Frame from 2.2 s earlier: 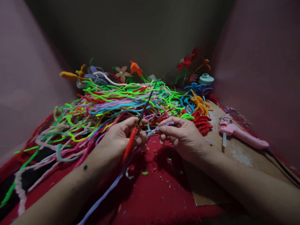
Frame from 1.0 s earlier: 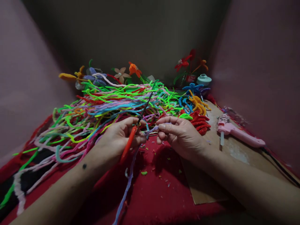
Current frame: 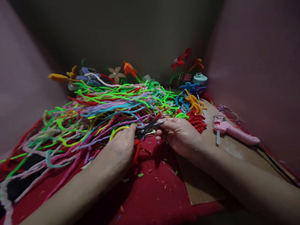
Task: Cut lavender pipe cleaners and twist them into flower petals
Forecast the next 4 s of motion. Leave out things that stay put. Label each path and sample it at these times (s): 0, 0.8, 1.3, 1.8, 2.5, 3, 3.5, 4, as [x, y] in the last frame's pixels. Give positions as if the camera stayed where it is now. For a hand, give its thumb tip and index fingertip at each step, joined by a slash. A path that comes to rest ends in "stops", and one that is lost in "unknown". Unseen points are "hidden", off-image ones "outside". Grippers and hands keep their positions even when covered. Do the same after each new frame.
scissors with red and yellow handles: [139, 133] [139, 133] [139, 134] [124, 122] [137, 131] [125, 123] [135, 134] hidden
lavender pipe cleaner: [160, 122] [159, 123] [159, 123] [144, 132] [143, 142] [137, 170] [137, 155] [136, 151]
left hand: [132, 140]/[137, 125] [126, 144]/[133, 124] [124, 144]/[134, 127] [135, 133]/[132, 118] [150, 148]/[150, 131] [131, 133]/[132, 125] [132, 138]/[136, 127] [149, 147]/[154, 127]
right hand: [157, 124]/[158, 124] [157, 127]/[157, 126] [156, 128]/[158, 127] [152, 127]/[157, 129] [150, 131]/[152, 134] [158, 119]/[159, 120] [160, 114]/[162, 119] [158, 119]/[160, 120]

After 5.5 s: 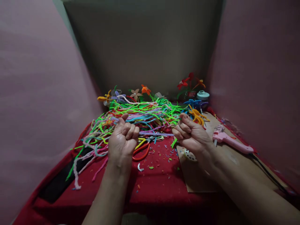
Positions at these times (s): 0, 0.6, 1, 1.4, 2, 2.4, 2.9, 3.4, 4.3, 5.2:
lavender pipe cleaner: [155, 134] [156, 134] [148, 126] [155, 130] [153, 123] [145, 124] [154, 118] [149, 121] [151, 122] [155, 126]
left hand: [124, 118]/[125, 120] [123, 120]/[125, 121] [118, 121]/[120, 122] [128, 124]/[131, 123] [151, 110]/[153, 112] [145, 108]/[147, 117] [138, 107]/[142, 111] [156, 121]/[157, 124] [160, 127]/[156, 133] [161, 129]/[157, 135]
right hand: [180, 114]/[185, 120] [185, 114]/[192, 122] [178, 122]/[171, 119] [159, 127]/[158, 126] [156, 134]/[155, 133] [149, 138]/[152, 144] [154, 132]/[155, 137] [159, 133]/[154, 135] [156, 136]/[159, 138] [158, 133]/[160, 137]

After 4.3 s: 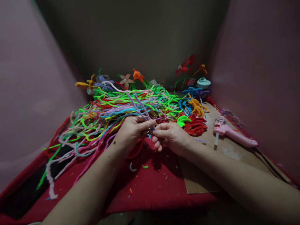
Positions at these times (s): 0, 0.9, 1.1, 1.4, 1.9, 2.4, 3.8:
lavender pipe cleaner: [144, 115] [150, 120] [153, 117] [152, 116] stops
left hand: [155, 121]/[151, 128] [157, 123]/[153, 130] [157, 122]/[154, 128] [157, 122]/[155, 125] [157, 123]/[154, 125] [157, 124]/[156, 125] [141, 119]/[144, 111]
right hand: [151, 132]/[154, 135] [154, 128]/[156, 132] [156, 126]/[157, 128] [156, 125]/[158, 128] [155, 125]/[156, 129] [157, 125]/[159, 129] [161, 121]/[162, 126]

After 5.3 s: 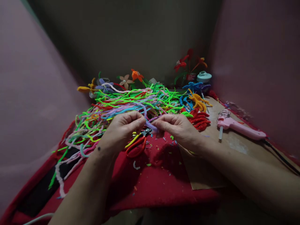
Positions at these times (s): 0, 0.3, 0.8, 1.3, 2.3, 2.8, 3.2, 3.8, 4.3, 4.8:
lavender pipe cleaner: [150, 124] [155, 133] [154, 130] [155, 129] [157, 130] [157, 136] [158, 132] [164, 119] stops
left hand: [149, 120]/[144, 128] [155, 128]/[149, 135] [153, 124]/[150, 130] [155, 125]/[154, 130] [157, 123]/[157, 125] [154, 123]/[154, 128] [158, 122]/[156, 124] [166, 132]/[164, 131] [162, 132]/[168, 131] [162, 131]/[169, 131]
right hand: [155, 123]/[152, 127] [155, 126]/[152, 128] [155, 131]/[158, 137] [153, 132]/[159, 137] [151, 131]/[155, 138] [152, 131]/[153, 142] [153, 132]/[155, 135] [162, 120]/[162, 120] [163, 117]/[164, 115] [164, 124]/[167, 123]

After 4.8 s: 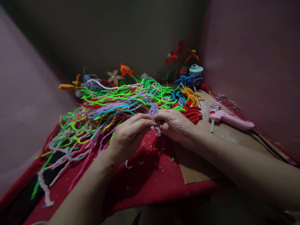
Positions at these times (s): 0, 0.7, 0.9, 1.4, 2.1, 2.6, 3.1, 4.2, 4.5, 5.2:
lavender pipe cleaner: [154, 115] [152, 117] [152, 119] [151, 118] [153, 115] [151, 118] [150, 119] stops
left hand: [151, 128]/[159, 128] [147, 120]/[144, 117] [152, 125]/[148, 128] [149, 128]/[149, 130] [150, 122]/[151, 123] [141, 124]/[148, 123] [143, 131]/[148, 130] [153, 126]/[145, 114] [156, 128]/[154, 129] [151, 134]/[158, 123]
right hand: [154, 120]/[157, 119] [150, 124]/[151, 123] [149, 127]/[150, 125] [151, 126]/[152, 124] [150, 118]/[154, 119] [151, 120]/[155, 123] [153, 122]/[154, 129] [147, 126]/[151, 131] [150, 125]/[152, 128] [148, 119]/[151, 123]

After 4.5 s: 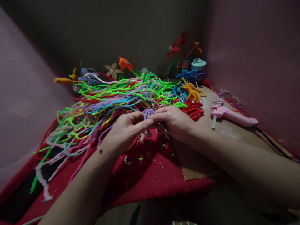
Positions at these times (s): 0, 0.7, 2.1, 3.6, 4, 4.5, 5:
lavender pipe cleaner: [149, 115] [149, 116] [153, 112] [142, 112] [142, 110] [143, 111] [145, 112]
left hand: [156, 123]/[154, 124] [151, 129]/[158, 118] [156, 121]/[151, 124] [148, 122]/[147, 118] [147, 119]/[147, 115] [149, 120]/[153, 117] [146, 121]/[153, 117]
right hand: [150, 120]/[152, 123] [148, 114]/[151, 118] [149, 111]/[154, 117] [149, 117]/[150, 125] [148, 114]/[149, 126] [146, 112]/[150, 123] [144, 121]/[147, 118]

